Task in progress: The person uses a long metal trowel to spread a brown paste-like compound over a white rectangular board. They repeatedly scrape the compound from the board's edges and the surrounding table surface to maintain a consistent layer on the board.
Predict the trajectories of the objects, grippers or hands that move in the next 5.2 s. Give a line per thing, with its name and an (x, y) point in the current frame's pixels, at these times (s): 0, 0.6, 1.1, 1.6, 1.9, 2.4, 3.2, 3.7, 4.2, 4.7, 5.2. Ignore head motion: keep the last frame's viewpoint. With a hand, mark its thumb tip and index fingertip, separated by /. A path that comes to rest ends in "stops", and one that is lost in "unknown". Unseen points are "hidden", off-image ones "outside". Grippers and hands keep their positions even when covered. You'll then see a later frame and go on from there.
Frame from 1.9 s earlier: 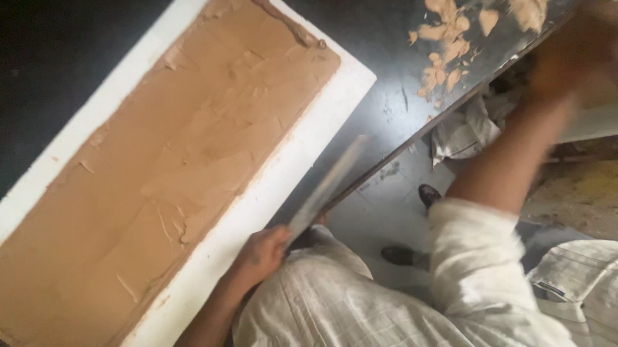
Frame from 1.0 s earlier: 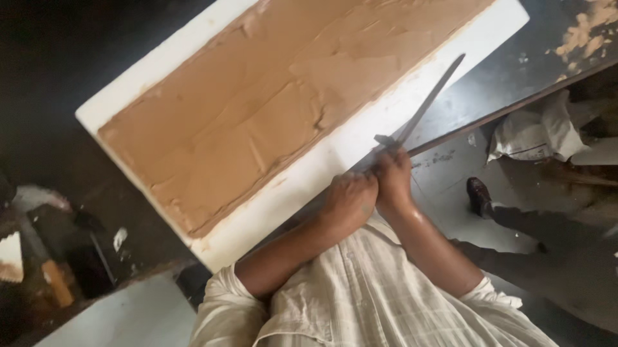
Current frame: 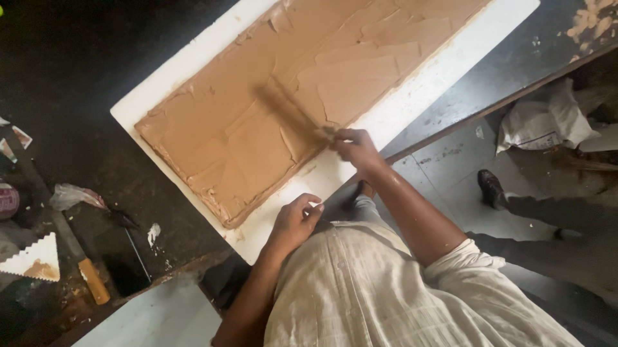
long metal palette knife: (301, 110) (471, 174) (389, 148) (438, 109) (390, 111) (364, 117) (364, 30) (381, 174) (338, 180) (336, 190) (392, 168)
white rectangular board with brown coated slab: (309, 77) (309, 77) (309, 77) (309, 77) (309, 77) (174, 50) (182, 145) (168, 143) (190, 123) stops
left hand: (323, 205)/(319, 197) (411, 202)/(410, 200) (364, 198)/(364, 206) (189, 114)/(182, 108) (44, 62)/(53, 67) (63, 95)/(70, 106) (171, 275)/(167, 268) (233, 258)/(231, 245) (236, 261)/(235, 243) (325, 247)/(325, 249) (369, 218)/(372, 215)
right hand: (337, 144)/(332, 138) (528, 160)/(541, 164) (519, 80)/(528, 68) (395, 135)/(408, 123) (352, 141)/(363, 132) (336, 143)/(345, 132) (356, 75)/(354, 70) (380, 210)/(391, 203) (341, 212)/(347, 201) (340, 223)/(341, 219) (540, 79)/(547, 64)

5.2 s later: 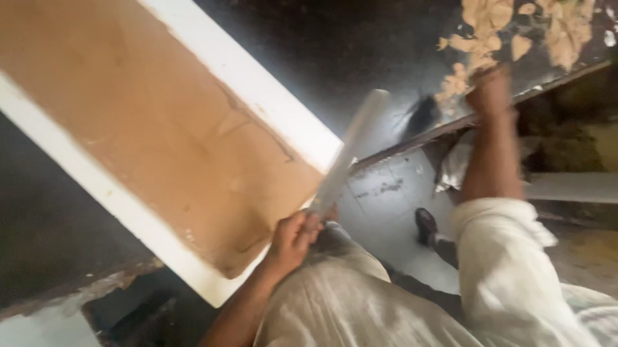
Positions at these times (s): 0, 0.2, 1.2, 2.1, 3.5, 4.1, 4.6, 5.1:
long metal palette knife: (338, 172) (308, 134) (298, 150) (426, 220) (275, 169) (199, 150) (190, 189) (359, 205)
white rectangular board with brown coated slab: (121, 101) (121, 101) (121, 101) (121, 101) (127, 113) (117, 125) stops
left hand: (315, 221)/(318, 219) (307, 189)/(309, 184) (266, 241)/(268, 223) (356, 242)/(349, 238) outside/(82, 305) outside/(71, 343) (238, 239)/(239, 234) (333, 249)/(333, 245)
right hand: (461, 106)/(466, 95) (363, 140)/(361, 120) (316, 185)/(322, 179) (504, 100)/(507, 91) (285, 200)/(286, 184) (227, 179)/(227, 167) (224, 211)/(225, 214) (453, 86)/(454, 82)

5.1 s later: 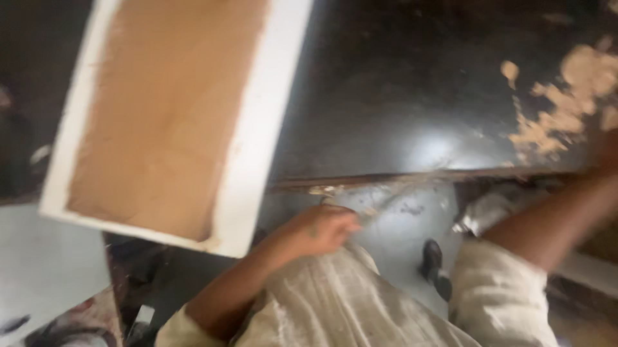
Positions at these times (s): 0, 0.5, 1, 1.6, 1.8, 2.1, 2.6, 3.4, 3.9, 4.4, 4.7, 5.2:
long metal palette knife: (386, 202) (352, 144) (283, 119) (247, 160) (286, 145) (373, 234) (333, 134) (328, 117) (356, 46) (380, 140) (378, 143) (313, 101)
white rectangular board with brown coated slab: (179, 63) (179, 63) (179, 63) (179, 63) (179, 63) (179, 63) (179, 63) (178, 34) (140, 84) (146, 40) (232, 77) (232, 77)
left hand: (349, 236)/(350, 232) (336, 196)/(334, 190) (218, 221)/(221, 216) (255, 215)/(259, 205) (294, 206)/(296, 202) (324, 243)/(334, 241) (315, 185)/(314, 185) (94, 146)/(97, 158) (190, 234)/(205, 235) (311, 145)/(322, 150) (288, 167)/(310, 172) (275, 191)/(292, 193)
right hand: (517, 115)/(519, 113) (382, 162)/(379, 143) (294, 156)/(299, 150) (278, 191)/(275, 185) (295, 180)/(298, 189) (487, 126)/(490, 124) (334, 166)/(343, 143) (308, 140)/(326, 130) (351, 73)/(352, 71) (375, 170)/(385, 167) (369, 174)/(379, 170) (320, 133)/(324, 131)

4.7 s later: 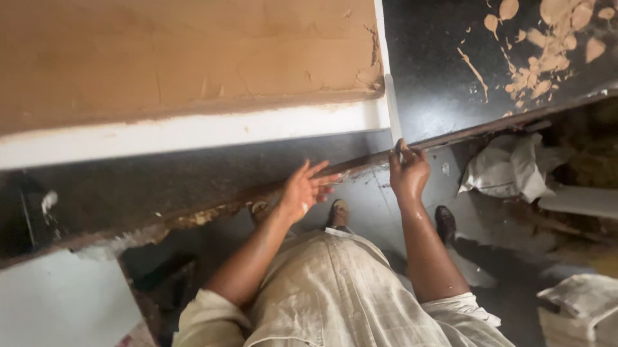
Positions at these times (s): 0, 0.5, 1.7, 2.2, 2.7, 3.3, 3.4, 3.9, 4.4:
long metal palette knife: (394, 118) (318, 87) (433, 98) (425, 78) (414, 77) (345, 99) (367, 83) (514, 160) (385, 123)
left hand: (306, 162)/(327, 163) (297, 190)/(314, 188) (404, 160)/(402, 154) (369, 203)/(368, 171) (357, 209)/(359, 179) (365, 194)/(367, 176) (375, 182)/(373, 167) (435, 202)/(431, 200) (363, 193)/(362, 186)
right hand: (391, 152)/(400, 146) (332, 120)/(335, 116) (416, 137)/(428, 116) (425, 119)/(430, 109) (412, 119)/(416, 108) (370, 140)/(366, 135) (382, 138)/(380, 127) (567, 159)/(562, 162) (473, 106)/(481, 89)

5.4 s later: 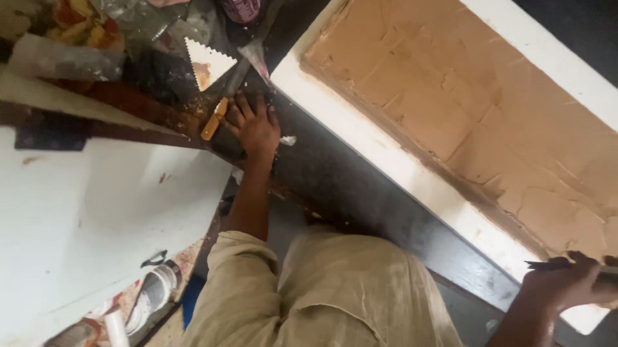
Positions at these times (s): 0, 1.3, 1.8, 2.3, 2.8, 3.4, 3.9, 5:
long metal palette knife: (594, 271) outside (597, 188) (610, 249) (558, 254) (601, 221) (518, 167) (578, 277)
white rectangular board with brown coated slab: (492, 125) (504, 174) (588, 187) stops
left hand: (271, 110)/(257, 95) (309, 210)/(293, 199) (456, 264)/(457, 246) (548, 283)/(540, 283) (510, 267)/(504, 263) (486, 260)/(485, 253) (463, 259)/(464, 250) (526, 293)/(519, 294)
right hand: (577, 264)/(607, 263) (601, 260)/(614, 266) (576, 215)/(575, 212) (579, 272)/(569, 275) outside (569, 253)/(579, 255) (516, 204)/(513, 200) outside

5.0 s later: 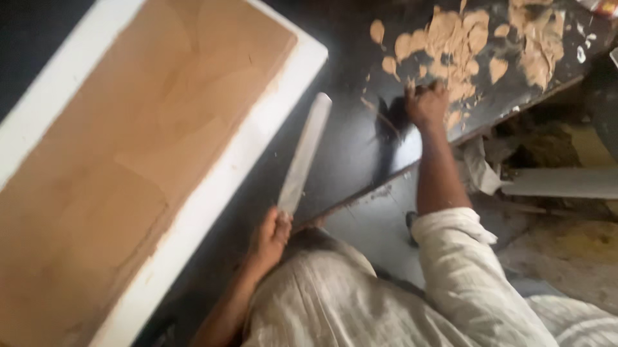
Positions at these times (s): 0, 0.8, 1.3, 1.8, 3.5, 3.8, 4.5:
long metal palette knife: (300, 166) (253, 183) (259, 161) (274, 190) (355, 140) (365, 134) (292, 110)
left hand: (287, 216)/(290, 219) (234, 227)/(237, 230) (241, 197)/(240, 201) (245, 214)/(244, 213) (322, 166)/(321, 176) (325, 163)/(324, 161) (267, 213)/(262, 201)
right hand: (411, 94)/(423, 89) (350, 123)/(337, 113) (271, 225)/(286, 172) (278, 237)/(279, 189) (358, 157)/(362, 160) unknown

